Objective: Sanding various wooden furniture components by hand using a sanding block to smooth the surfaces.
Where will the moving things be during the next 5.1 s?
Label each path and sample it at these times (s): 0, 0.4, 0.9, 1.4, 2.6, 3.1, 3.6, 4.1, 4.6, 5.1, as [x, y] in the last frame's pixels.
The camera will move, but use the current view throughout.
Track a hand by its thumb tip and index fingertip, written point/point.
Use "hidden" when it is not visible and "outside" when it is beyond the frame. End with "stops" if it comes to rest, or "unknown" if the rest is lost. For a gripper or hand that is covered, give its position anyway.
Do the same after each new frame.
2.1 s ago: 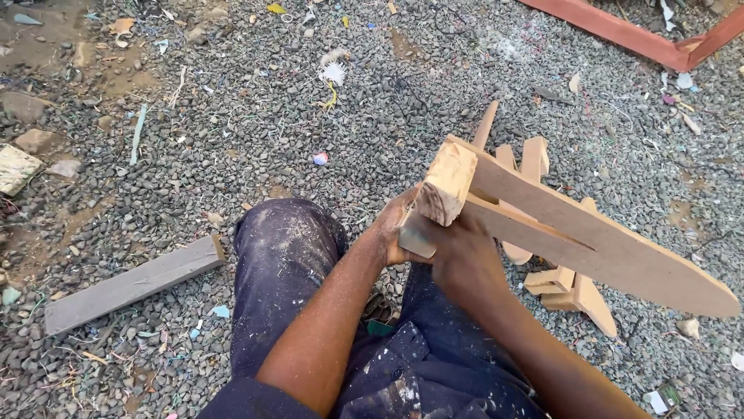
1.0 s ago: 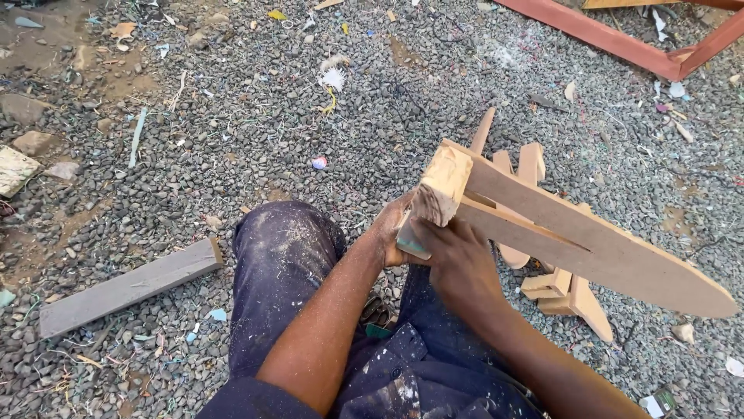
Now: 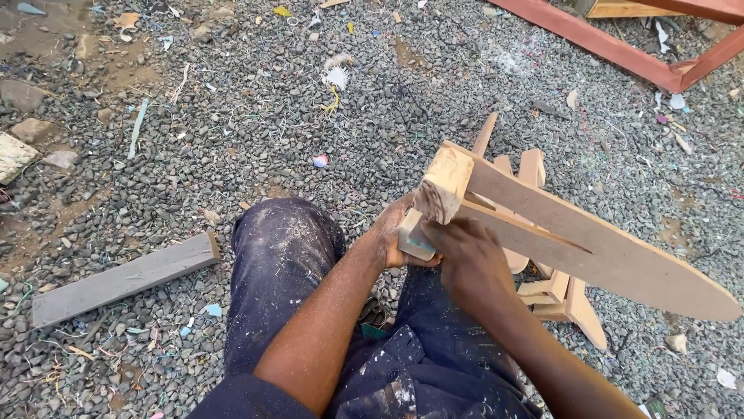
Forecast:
V-shaped wooden furniture part with two blocks: [532, 219] [530, 218] [531, 217] [525, 225] [523, 223] [519, 226] [524, 220] [523, 213] [524, 210] [535, 213]
folded dark sandpaper with green backing: [422, 236] [424, 236] [418, 236] [413, 245] [430, 228] [425, 220] [428, 241] [433, 225] [446, 235] [478, 230]
left hand: [421, 191]/[432, 212] [421, 189]/[437, 211] [419, 189]/[437, 211] [435, 194]/[453, 217] [418, 189]/[444, 212] [426, 188]/[446, 211] [417, 196]/[439, 215] [422, 193]/[438, 210] [421, 196]/[433, 213] [420, 205]/[433, 223]
right hand: [451, 250]/[425, 235] [449, 244]/[424, 222] [447, 252]/[424, 232] [450, 268]/[419, 230] [466, 253]/[434, 217] [454, 247]/[429, 208] [447, 259]/[421, 234] [455, 245]/[431, 219] [461, 255]/[438, 222] [474, 239]/[478, 226]

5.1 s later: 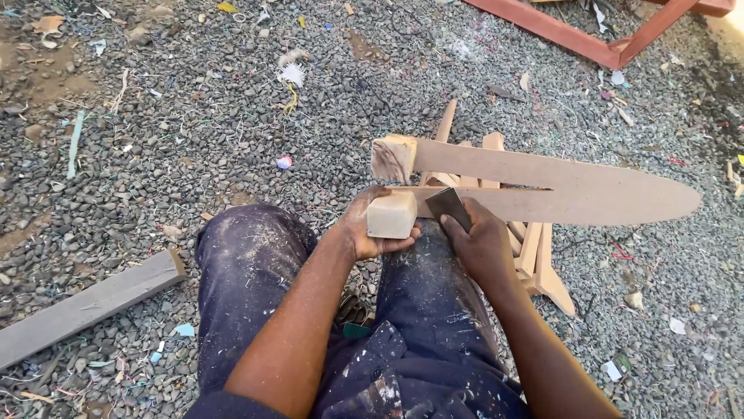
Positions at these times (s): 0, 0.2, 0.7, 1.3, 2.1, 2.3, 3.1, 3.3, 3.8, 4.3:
V-shaped wooden furniture part with two blocks: [500, 186] [500, 183] [498, 177] [478, 167] [397, 176] [371, 181] [346, 180] stops
folded dark sandpaper with green backing: [448, 208] [442, 204] [436, 216] [462, 234] [474, 196] [449, 199] [424, 168] [412, 166] [350, 238] [352, 223]
left hand: [388, 189]/[403, 205] [387, 189]/[402, 205] [387, 189]/[401, 204] [394, 192]/[405, 205] [420, 180]/[407, 176] [419, 181]/[409, 163] [328, 141]/[349, 155] [347, 143]/[367, 156] [345, 146]/[367, 160] [339, 149]/[377, 160]
right hand: [444, 217]/[447, 204] [437, 212]/[443, 196] [434, 222]/[437, 213] [469, 199]/[452, 206] [462, 170]/[444, 177] [439, 181]/[413, 177] [437, 151]/[421, 159] [426, 160]/[407, 161] [342, 264]/[349, 228] [342, 246]/[350, 230]

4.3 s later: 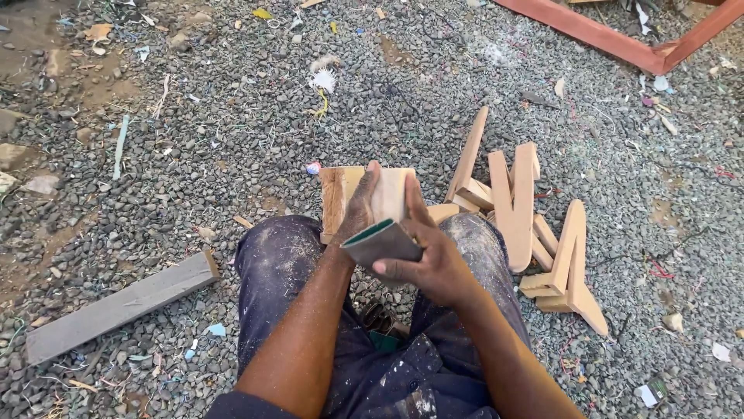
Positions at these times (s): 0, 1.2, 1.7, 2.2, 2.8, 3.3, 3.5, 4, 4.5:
V-shaped wooden furniture part with two blocks: [374, 201] [410, 225] [416, 222] [416, 220] [413, 221] [414, 221] [411, 226] [422, 230] [437, 238]
folded dark sandpaper with green backing: [381, 244] [469, 237] [453, 253] [452, 244] [461, 227] [449, 237] [439, 257] [477, 252] [507, 274]
left hand: [370, 168]/[406, 178] [439, 198]/[443, 219] [451, 203]/[451, 228] [450, 196]/[452, 225] [443, 194]/[445, 222] [448, 195]/[448, 222] [451, 199]/[451, 226] [456, 216]/[453, 228] [486, 203]/[466, 215]
right hand: [372, 268]/[378, 250] [459, 254]/[478, 232] [428, 266]/[478, 217] [420, 245]/[451, 243] [427, 233]/[463, 238] [413, 248]/[453, 242] [409, 269]/[449, 254] [473, 220]/[467, 220] [491, 241]/[475, 233]

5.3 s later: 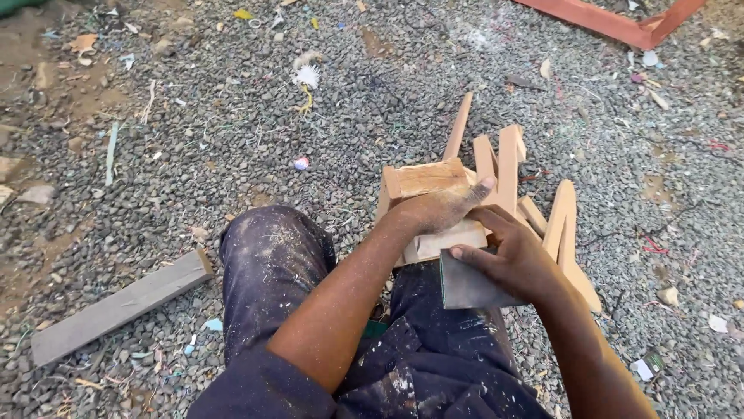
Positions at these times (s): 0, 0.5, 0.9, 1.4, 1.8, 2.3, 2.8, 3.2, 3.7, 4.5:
V-shaped wooden furniture part with two blocks: [430, 215] [434, 222] [396, 218] [395, 214] [401, 219] [408, 216] [425, 217] stops
folded dark sandpaper with green backing: [474, 280] [479, 268] [496, 204] [456, 218] [470, 226] [498, 221] [499, 216] [513, 226] [501, 209] [504, 231]
left hand: [489, 179]/[464, 196] [429, 277]/[429, 205] [443, 239]/[420, 214] [446, 249]/[429, 213] [459, 255]/[442, 222] [470, 250]/[445, 219] [469, 276]/[467, 221] [479, 274]/[466, 228] [468, 266]/[459, 204] [475, 270]/[466, 225]
right hand: [456, 255]/[460, 218] [467, 238]/[470, 212] [498, 214]/[517, 202] [479, 234]/[459, 217] [468, 272]/[467, 225] [484, 245]/[495, 201] [492, 220]/[502, 212] [492, 215]/[522, 203] [491, 214]/[509, 205] [481, 220]/[516, 193]

